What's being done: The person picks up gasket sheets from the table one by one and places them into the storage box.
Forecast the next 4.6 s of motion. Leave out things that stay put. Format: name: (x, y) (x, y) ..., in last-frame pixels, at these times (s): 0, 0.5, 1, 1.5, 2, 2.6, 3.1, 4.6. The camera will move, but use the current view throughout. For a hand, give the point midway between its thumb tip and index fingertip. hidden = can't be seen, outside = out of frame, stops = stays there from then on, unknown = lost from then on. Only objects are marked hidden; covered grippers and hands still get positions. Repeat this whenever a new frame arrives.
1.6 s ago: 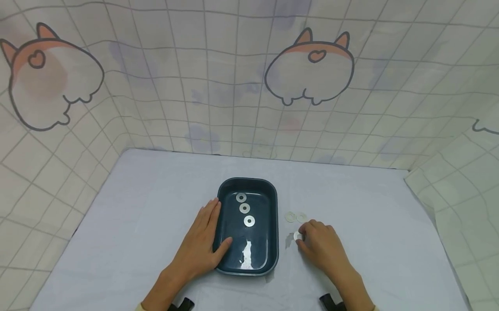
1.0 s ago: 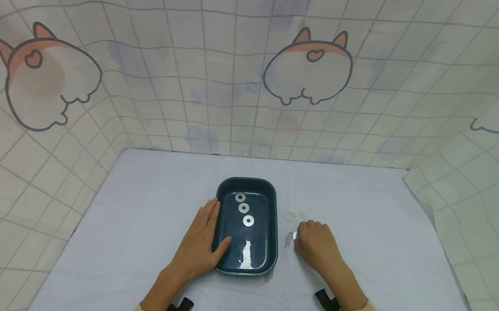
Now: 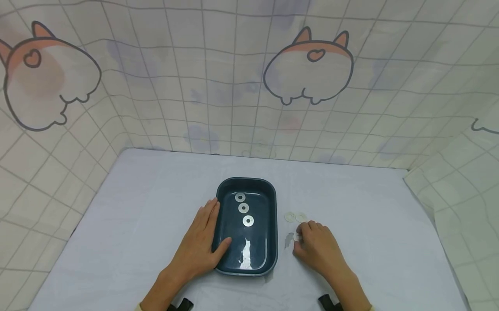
silver metal ring gasket: (298, 237) (299, 237) (299, 237) (297, 232) (297, 224) (293, 212) (285, 206) (263, 194)
right hand: (296, 234) (296, 234) (296, 234) (294, 230) (295, 223) (289, 211) (283, 205) (262, 194)

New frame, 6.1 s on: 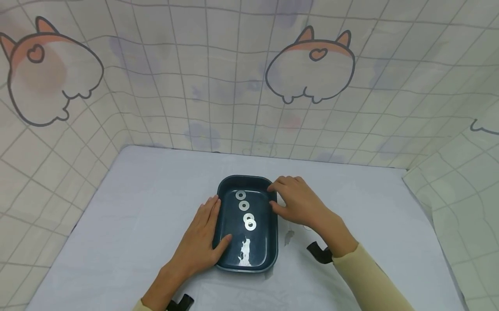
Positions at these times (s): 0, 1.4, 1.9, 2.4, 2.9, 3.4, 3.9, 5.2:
right hand: (268, 195) (299, 215) (307, 221) stops

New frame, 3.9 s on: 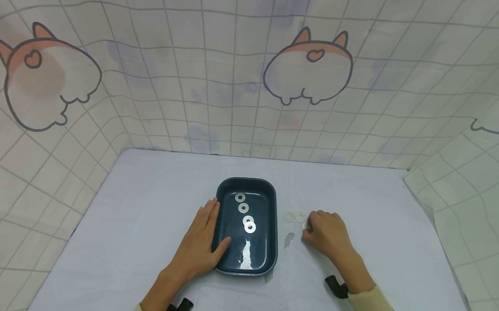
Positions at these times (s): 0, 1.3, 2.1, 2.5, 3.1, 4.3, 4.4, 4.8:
silver metal ring gasket: (306, 225) (306, 227) (303, 225) (302, 221) (299, 217) (273, 201) (270, 202) (263, 203)
right hand: (306, 226) (304, 225) (302, 222) (300, 219) (297, 215) (271, 201) (269, 201) (262, 202)

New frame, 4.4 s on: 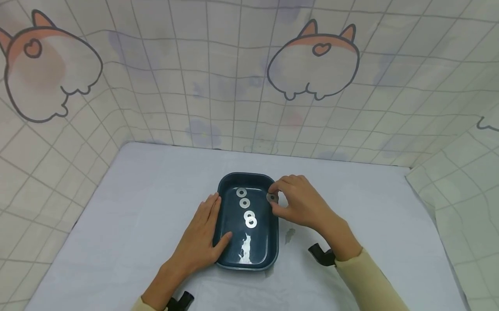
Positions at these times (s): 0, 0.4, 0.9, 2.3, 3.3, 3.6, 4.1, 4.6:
silver metal ring gasket: (272, 198) (265, 199) (259, 201) (261, 212) stops
right hand: (270, 197) (264, 198) (259, 201) (284, 204) (290, 208) stops

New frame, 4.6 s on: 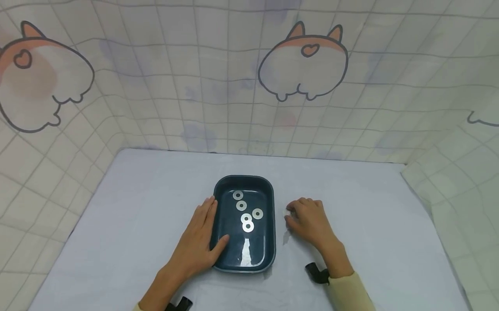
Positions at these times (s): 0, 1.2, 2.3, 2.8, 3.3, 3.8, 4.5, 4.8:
silver metal ring gasket: (288, 213) (287, 214) (286, 215) (288, 214) (288, 212) (281, 208) (269, 208) (266, 209)
right hand: (286, 211) (286, 212) (283, 213) (286, 212) (285, 211) (277, 208) (268, 207) (264, 208)

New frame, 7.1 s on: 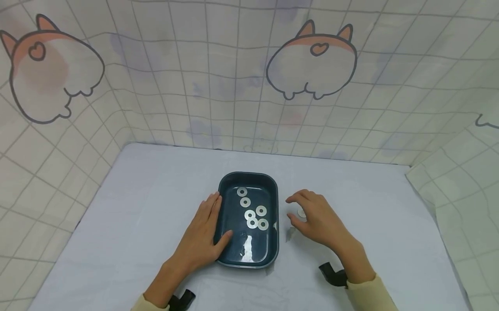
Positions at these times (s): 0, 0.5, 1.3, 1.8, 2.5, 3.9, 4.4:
right hand: (285, 207) (292, 209) (298, 211) (300, 212) stops

